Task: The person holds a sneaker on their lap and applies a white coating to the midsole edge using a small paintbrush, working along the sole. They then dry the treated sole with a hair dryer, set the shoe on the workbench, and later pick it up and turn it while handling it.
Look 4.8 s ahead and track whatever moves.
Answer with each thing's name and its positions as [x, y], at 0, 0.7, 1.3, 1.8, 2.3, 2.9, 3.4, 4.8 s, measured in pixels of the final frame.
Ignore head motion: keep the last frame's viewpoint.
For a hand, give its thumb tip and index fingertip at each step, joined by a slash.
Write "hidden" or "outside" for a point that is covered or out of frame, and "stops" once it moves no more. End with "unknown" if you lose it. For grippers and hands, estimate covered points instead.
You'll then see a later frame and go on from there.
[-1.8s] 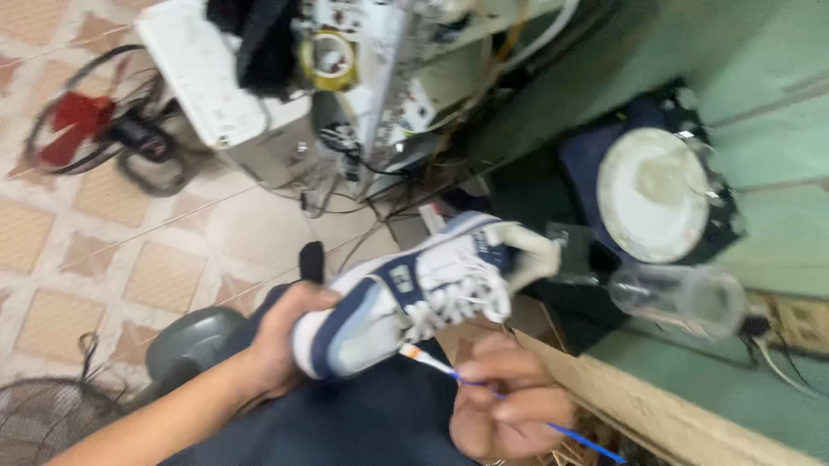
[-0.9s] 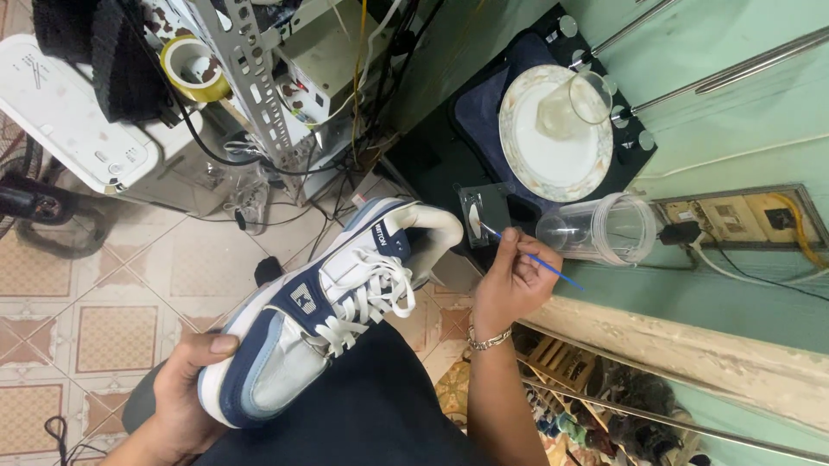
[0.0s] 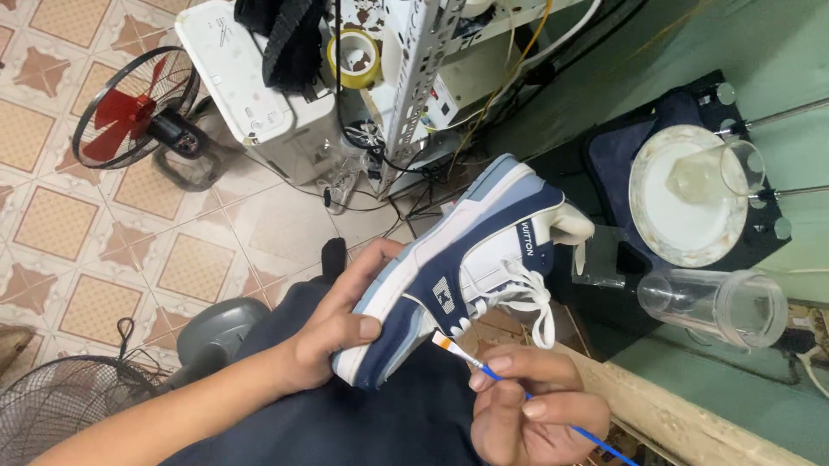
small blue paintbrush: [531, 397] [511, 385] [520, 387] [521, 388] [506, 388] [477, 400] stops
right hand: [507, 381]/[544, 395] [488, 362]/[519, 381] [489, 359]/[521, 375] [485, 358]/[518, 377] [482, 364]/[513, 384] [461, 382]/[493, 410] [458, 383]/[488, 408] [454, 384]/[486, 408]

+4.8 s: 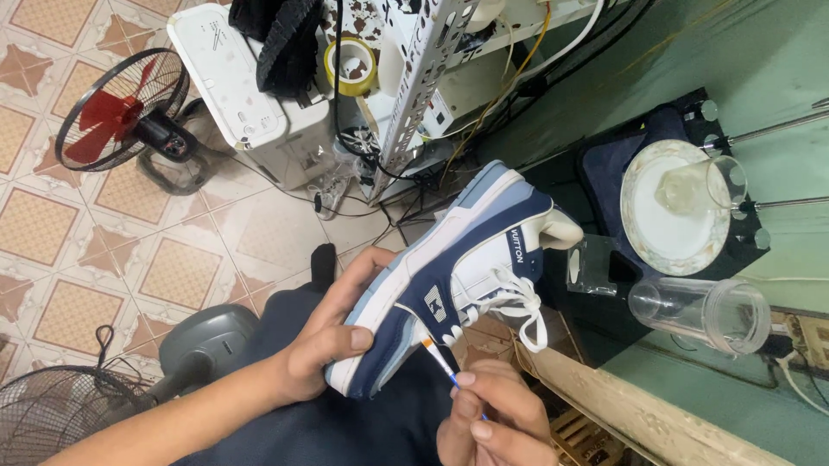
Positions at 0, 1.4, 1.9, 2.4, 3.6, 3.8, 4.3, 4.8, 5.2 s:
navy and white sneaker: [449, 277] [450, 280] [431, 267] [435, 252] [427, 272] [456, 272] [487, 270] stops
small blue paintbrush: [477, 410] [481, 417] [613, 412] [643, 357] [618, 329] [642, 358] [565, 335] stops
left hand: [361, 339]/[411, 275] [361, 337]/[410, 275] [344, 291]/[403, 298] [345, 249]/[420, 260] [338, 279]/[381, 296] [363, 282]/[400, 304] [402, 276]/[444, 296] [410, 275]/[455, 276] [410, 276]/[455, 269]
right hand: [457, 393]/[489, 416] [467, 403]/[498, 425] [615, 390]/[630, 405] [638, 328]/[648, 353] [602, 304]/[612, 319] [638, 334]/[638, 355] [544, 314]/[570, 327] [536, 310]/[562, 324] [543, 315]/[562, 334]

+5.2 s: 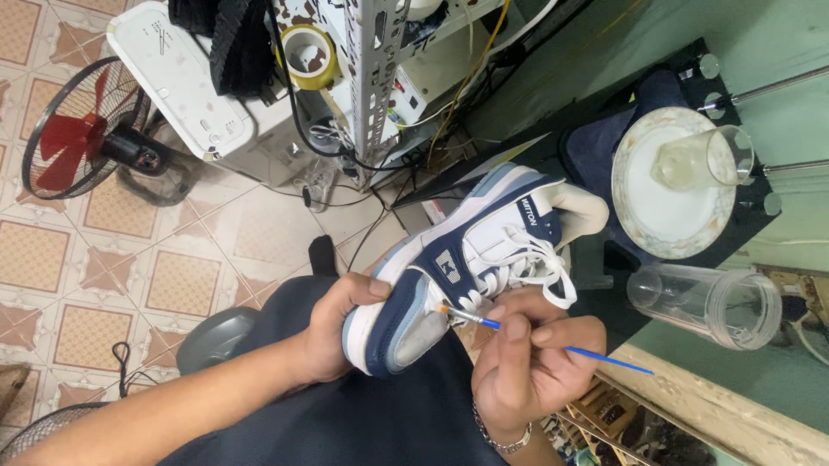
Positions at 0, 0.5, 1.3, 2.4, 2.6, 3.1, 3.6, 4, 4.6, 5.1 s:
navy and white sneaker: [468, 264] [468, 263] [482, 271] [489, 274] stops
small blue paintbrush: [544, 339] [540, 338] [547, 410] [515, 409] [515, 405] [517, 410] [515, 404] [515, 405] stops
left hand: [378, 282]/[431, 265] [378, 285]/[431, 270] [399, 310]/[455, 248] [407, 319]/[459, 248] stops
right hand: [521, 314]/[544, 333] [508, 314]/[539, 325] [534, 385]/[569, 402] [501, 386]/[536, 408] [500, 376]/[538, 400] [495, 389]/[533, 415] [491, 371]/[528, 396] [496, 378]/[532, 402] [491, 377]/[529, 403] [499, 380]/[532, 408]

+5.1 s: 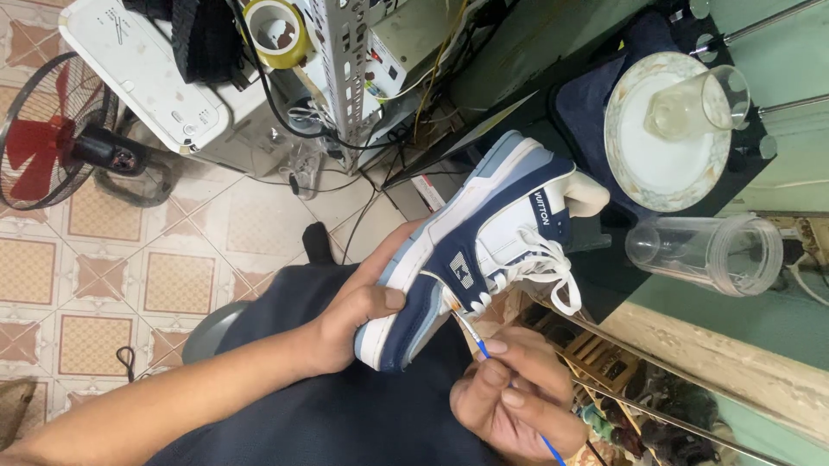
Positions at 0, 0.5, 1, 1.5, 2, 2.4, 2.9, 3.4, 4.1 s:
small blue paintbrush: [512, 390] [506, 387] [492, 386] [493, 384] [497, 386] [503, 385] [508, 391] [494, 384] [483, 384]
left hand: [389, 302]/[442, 219] [389, 305]/[441, 223] [389, 304]/[442, 221] [389, 305]/[444, 223] [390, 303]/[441, 219] [390, 302]/[444, 223] [383, 297]/[442, 223] [383, 290]/[443, 226] [377, 285]/[433, 223]
right hand: [494, 358]/[529, 385] [483, 349]/[521, 373] [471, 360]/[498, 388] [467, 353]/[495, 378] [472, 356]/[501, 384] [485, 360]/[516, 386] [499, 371]/[531, 396] [470, 355]/[498, 379] [462, 363]/[490, 393]

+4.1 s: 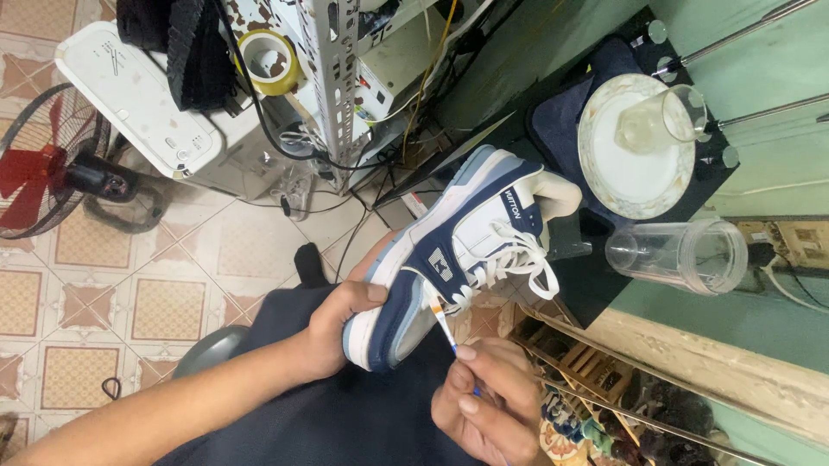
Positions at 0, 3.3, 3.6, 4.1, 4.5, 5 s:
navy and white sneaker: [457, 255] [358, 281] [349, 315] [375, 308] [397, 274] [422, 271]
small blue paintbrush: [475, 384] hidden [594, 271] [588, 267] [622, 324] [475, 391]
left hand: [374, 293]/[425, 235] [245, 343]/[322, 304] [243, 358]/[338, 312] [272, 334]/[369, 310] [283, 309]/[359, 297] [311, 306]/[382, 293]

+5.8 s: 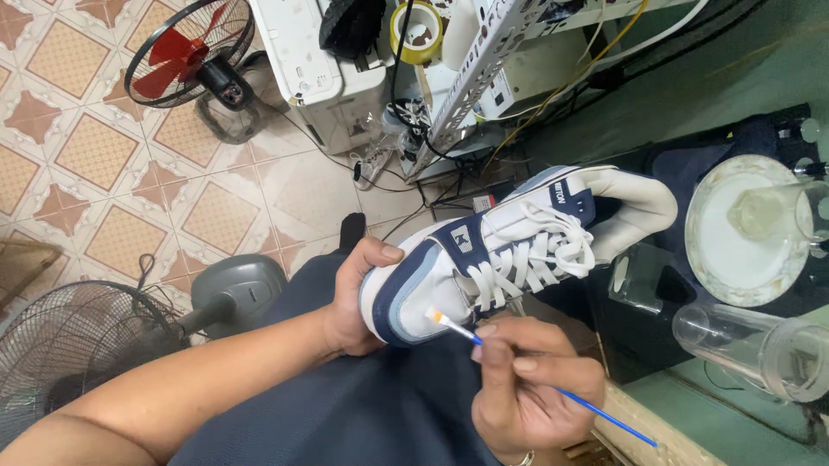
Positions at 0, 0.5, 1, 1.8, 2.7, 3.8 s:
navy and white sneaker: [509, 256] [506, 256] [503, 256] [505, 259] [504, 261] [457, 232]
small blue paintbrush: [541, 379] [552, 385] [532, 370] [525, 370] [514, 375] [684, 378]
left hand: [394, 247]/[457, 265] [391, 247]/[455, 264] [390, 247]/[456, 264] [394, 247]/[453, 267] [392, 247]/[449, 271] [368, 231]/[430, 249]
right hand: [493, 335]/[535, 349] [491, 335]/[534, 350] [477, 331]/[521, 345] [474, 329]/[516, 343] [466, 342]/[504, 353] [648, 354]/[717, 369]

